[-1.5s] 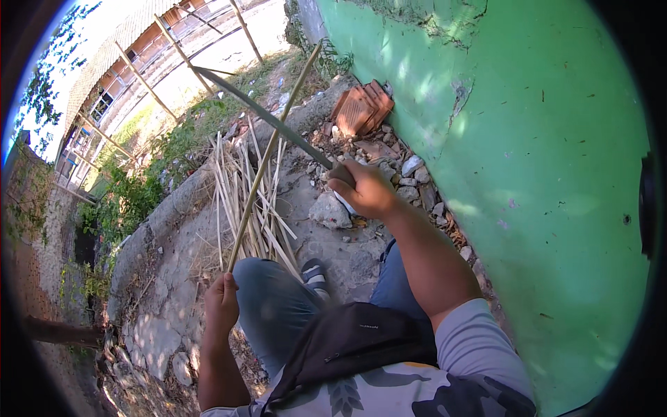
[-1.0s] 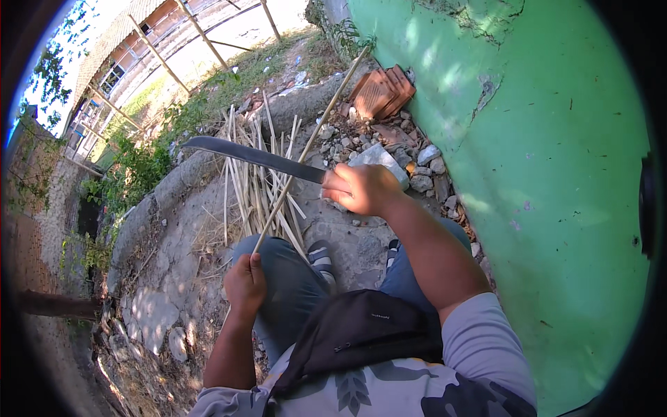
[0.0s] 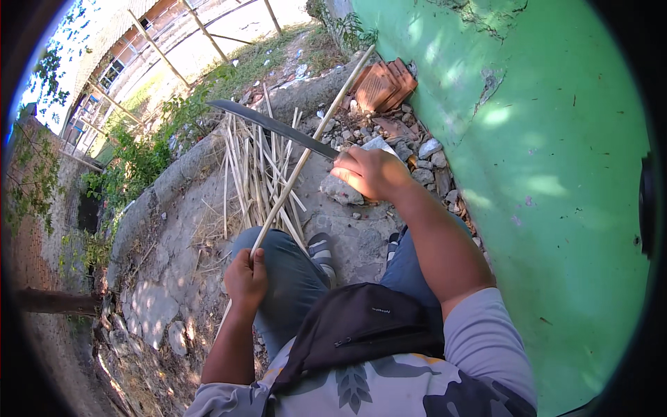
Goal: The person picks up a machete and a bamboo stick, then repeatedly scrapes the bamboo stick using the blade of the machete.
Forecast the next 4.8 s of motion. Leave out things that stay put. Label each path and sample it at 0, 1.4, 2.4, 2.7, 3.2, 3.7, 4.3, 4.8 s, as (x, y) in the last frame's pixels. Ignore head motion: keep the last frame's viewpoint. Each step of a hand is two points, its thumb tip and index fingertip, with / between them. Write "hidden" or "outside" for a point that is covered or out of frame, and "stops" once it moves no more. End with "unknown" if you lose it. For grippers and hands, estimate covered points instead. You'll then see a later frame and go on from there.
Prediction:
long dark machete: (286, 131) (274, 144) (298, 117) (267, 179) (265, 207) (267, 188) (267, 207) (282, 133)
long thin bamboo stick: (292, 179) (274, 159) (286, 159) (279, 159) (287, 167) (283, 163) (291, 178) (292, 167)
left hand: (259, 248)/(254, 262) (245, 251)/(246, 265) (248, 251)/(247, 267) (244, 252)/(245, 267) (247, 253)/(248, 266) stops
right hand: (332, 178)/(343, 166) (341, 178)/(350, 167) (354, 163)/(363, 156) (340, 190)/(344, 180) (336, 203)/(335, 192) (340, 199)/(342, 188) (338, 206)/(339, 197) (341, 182)/(344, 174)

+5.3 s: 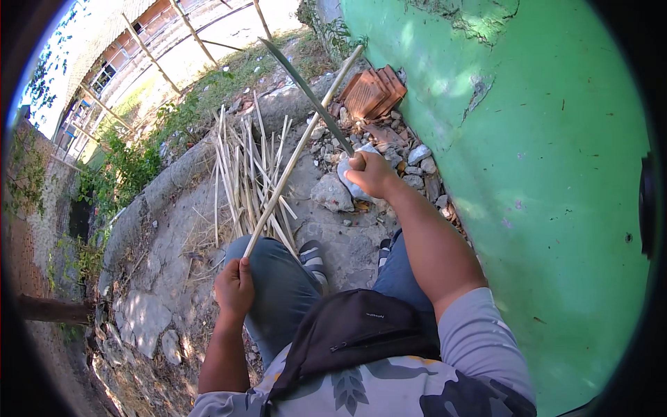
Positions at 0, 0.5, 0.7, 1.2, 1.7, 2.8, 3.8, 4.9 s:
long dark machete: (314, 100) (274, 141) (277, 147) (292, 119) (284, 139) (262, 187) (255, 226) (259, 200)
long thin bamboo stick: (289, 170) (285, 176) (286, 186) (288, 191) (287, 191) (276, 169) (286, 197) (285, 195)
right hand: (344, 173)/(349, 170) (335, 197)/(336, 187) (341, 190)/(340, 182) (340, 179)/(347, 179) (338, 188)/(340, 183) (336, 206)/(335, 200) (327, 224)/(322, 217) (334, 211)/(334, 201)

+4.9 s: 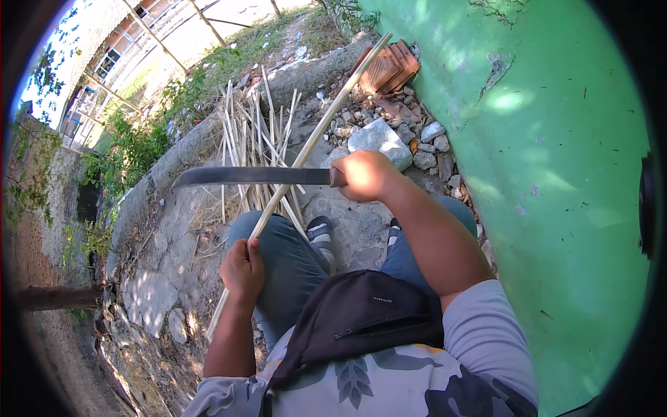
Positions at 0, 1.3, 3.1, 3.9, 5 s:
long dark machete: (266, 175) (292, 135) (272, 171) (265, 158) (259, 181)
long thin bamboo stick: (293, 170) (295, 182) (293, 163) (281, 147) (284, 152)
right hand: (344, 187)/(344, 177) (352, 168)/(355, 165) (344, 185)/(349, 180) (330, 183)/(346, 171) (321, 189)/(337, 174)

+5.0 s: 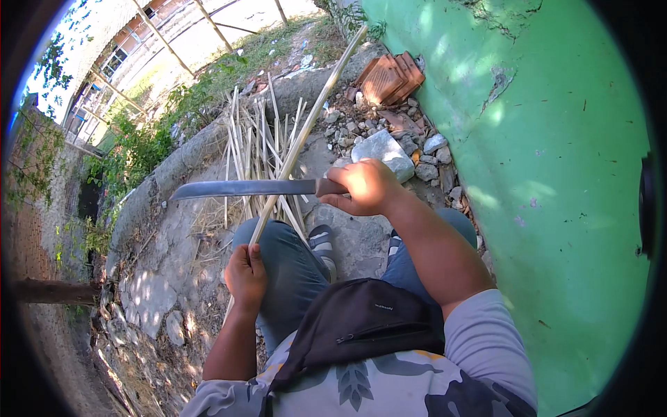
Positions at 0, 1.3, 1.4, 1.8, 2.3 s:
long dark machete: (265, 188) (254, 212) (259, 189) (255, 201) (260, 195)
right hand: (326, 197)/(342, 183) (316, 217)/(328, 198) (322, 202)/(335, 185) (316, 214)/(328, 194) (321, 209)/(331, 188)

